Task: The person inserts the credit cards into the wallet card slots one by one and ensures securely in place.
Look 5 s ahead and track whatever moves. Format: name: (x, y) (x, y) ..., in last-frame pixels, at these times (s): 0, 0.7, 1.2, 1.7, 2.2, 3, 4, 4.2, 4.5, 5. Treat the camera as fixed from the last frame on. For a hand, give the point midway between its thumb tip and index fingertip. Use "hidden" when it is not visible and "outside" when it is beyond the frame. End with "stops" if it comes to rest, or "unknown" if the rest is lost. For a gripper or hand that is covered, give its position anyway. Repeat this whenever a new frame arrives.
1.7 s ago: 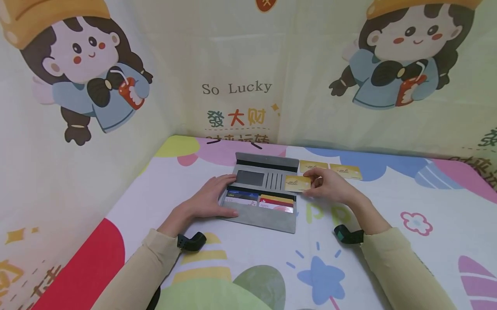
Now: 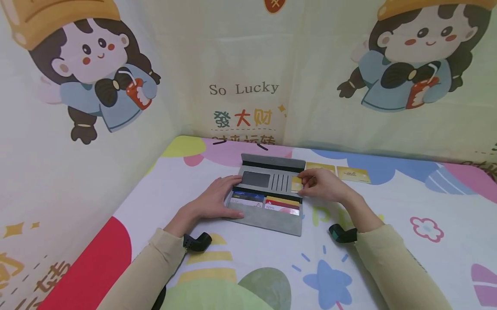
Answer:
right hand: (299, 187) (296, 186) (295, 187) (297, 185) (310, 180) (329, 173) stops

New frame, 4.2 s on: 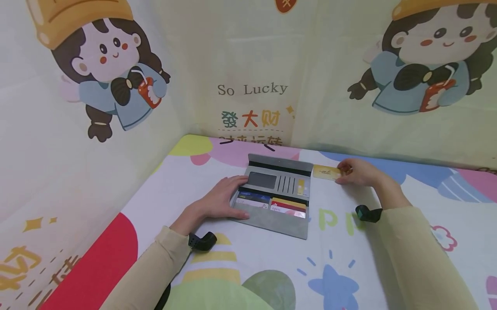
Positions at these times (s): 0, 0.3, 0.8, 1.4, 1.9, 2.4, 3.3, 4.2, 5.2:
gold credit card: (328, 172) (328, 173) (328, 173) (329, 173) (331, 172) (334, 175) (324, 182) (310, 186) (306, 187)
right hand: (339, 175) (339, 175) (338, 174) (339, 175) (341, 173) (344, 177) (335, 185) (321, 190) (311, 190)

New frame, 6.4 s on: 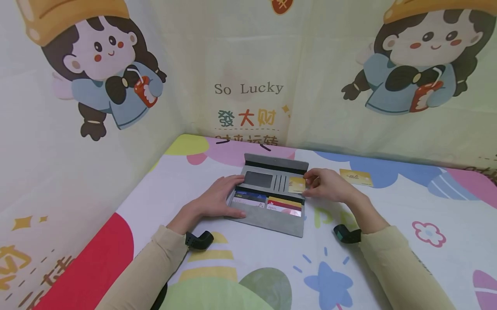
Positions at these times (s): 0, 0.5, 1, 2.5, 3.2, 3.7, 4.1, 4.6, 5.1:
right hand: (304, 188) (298, 187) (294, 187) (307, 182) (323, 178) (335, 174) (347, 170) (359, 171) (368, 175)

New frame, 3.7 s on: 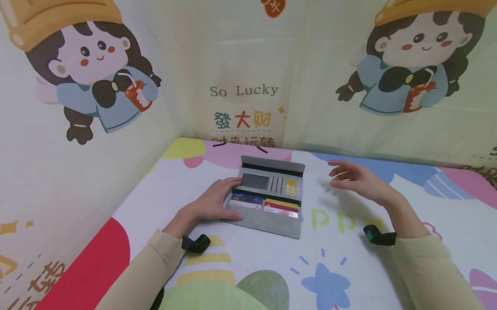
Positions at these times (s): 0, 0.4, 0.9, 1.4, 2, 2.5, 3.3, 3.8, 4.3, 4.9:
gold credit card: (351, 177) (351, 177) (351, 177) (351, 177) (351, 176) (350, 176) (351, 177) (352, 175) (350, 171) (340, 172)
right hand: (331, 175) (342, 171) (355, 171) (364, 175) (362, 179) (362, 180) (361, 179) (362, 178) (360, 174) (349, 174)

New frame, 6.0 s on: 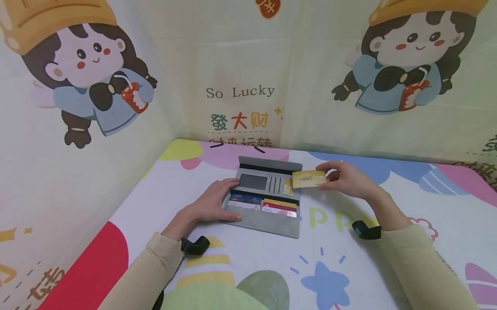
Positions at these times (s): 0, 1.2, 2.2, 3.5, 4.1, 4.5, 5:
gold credit card: (309, 178) (294, 182) (292, 184) (284, 183) stops
right hand: (318, 180) (302, 184) (303, 187) (284, 186) stops

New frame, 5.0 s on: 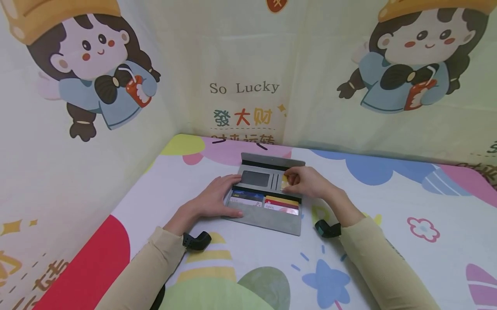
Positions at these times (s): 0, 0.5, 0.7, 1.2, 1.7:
right hand: (284, 185) (289, 184) (292, 184) (304, 186) unknown

